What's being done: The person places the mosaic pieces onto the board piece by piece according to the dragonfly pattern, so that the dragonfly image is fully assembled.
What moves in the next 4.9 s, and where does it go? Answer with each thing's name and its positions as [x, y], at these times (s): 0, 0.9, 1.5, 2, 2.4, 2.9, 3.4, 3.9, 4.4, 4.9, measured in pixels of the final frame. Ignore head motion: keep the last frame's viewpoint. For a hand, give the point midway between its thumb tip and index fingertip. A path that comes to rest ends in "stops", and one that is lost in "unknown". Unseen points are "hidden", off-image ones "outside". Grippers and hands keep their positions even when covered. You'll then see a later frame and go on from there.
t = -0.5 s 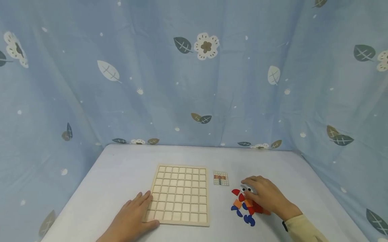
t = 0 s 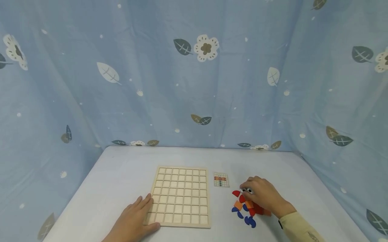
white eye tile: [244, 190] [234, 181] [200, 172] [181, 177] [176, 176] stops
right hand: [241, 194] [232, 185] [197, 174] [177, 179] [172, 180] [170, 180] [171, 180] [170, 180] [171, 180] [173, 178]

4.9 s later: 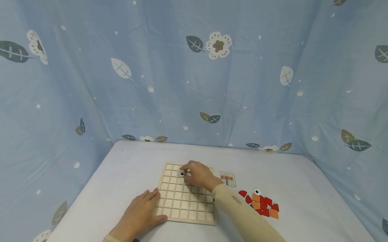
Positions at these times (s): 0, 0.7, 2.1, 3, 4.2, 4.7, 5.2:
white eye tile: [257, 192] hidden hidden hidden [255, 187] [238, 175] [214, 173]
right hand: [181, 175] [215, 178] [257, 197] [254, 195] [253, 192] [236, 179] [212, 176]

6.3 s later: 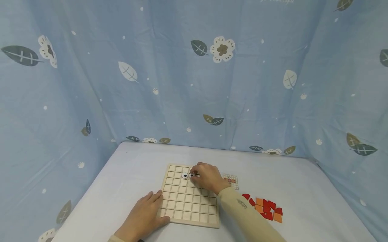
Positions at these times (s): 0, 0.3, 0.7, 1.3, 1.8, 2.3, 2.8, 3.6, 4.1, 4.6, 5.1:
red quarter-circle tile: [246, 196] [246, 196] [246, 196] [246, 196] [246, 196] [246, 196] [246, 196] [240, 197] [236, 192] [222, 185] [211, 185]
right hand: [189, 178] [188, 179] [189, 179] [193, 175] [217, 174] [243, 189] [246, 201] [239, 203] [236, 196] [222, 189] [210, 188]

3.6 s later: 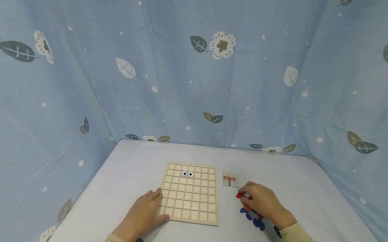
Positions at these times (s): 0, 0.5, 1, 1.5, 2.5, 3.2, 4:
red quarter-circle tile: [239, 195] [235, 190] [221, 183] [211, 183] [187, 179] [183, 180] [182, 181]
right hand: [239, 201] [235, 195] [222, 187] [210, 186] [185, 182] [180, 183] [180, 183]

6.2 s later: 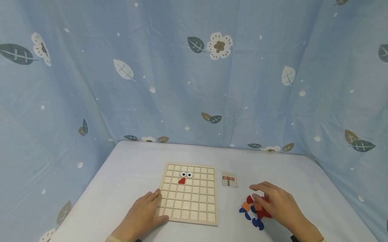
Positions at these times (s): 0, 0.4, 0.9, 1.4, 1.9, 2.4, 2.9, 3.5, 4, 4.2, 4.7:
red quarter-circle tile: [264, 199] [264, 199] [264, 199] [264, 198] [263, 193] [263, 192] [248, 182] [229, 179] [216, 177] [208, 177] [194, 176]
right hand: [250, 196] [269, 204] [267, 207] [264, 203] [263, 199] [262, 198] [247, 187] [227, 183] [213, 180] [206, 181] [191, 179]

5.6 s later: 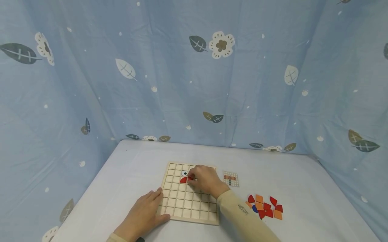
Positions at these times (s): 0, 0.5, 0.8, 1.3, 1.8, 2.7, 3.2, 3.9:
right hand: [186, 182] [186, 182] [186, 183] [187, 184] [188, 185] [237, 190] [250, 202] [244, 200]

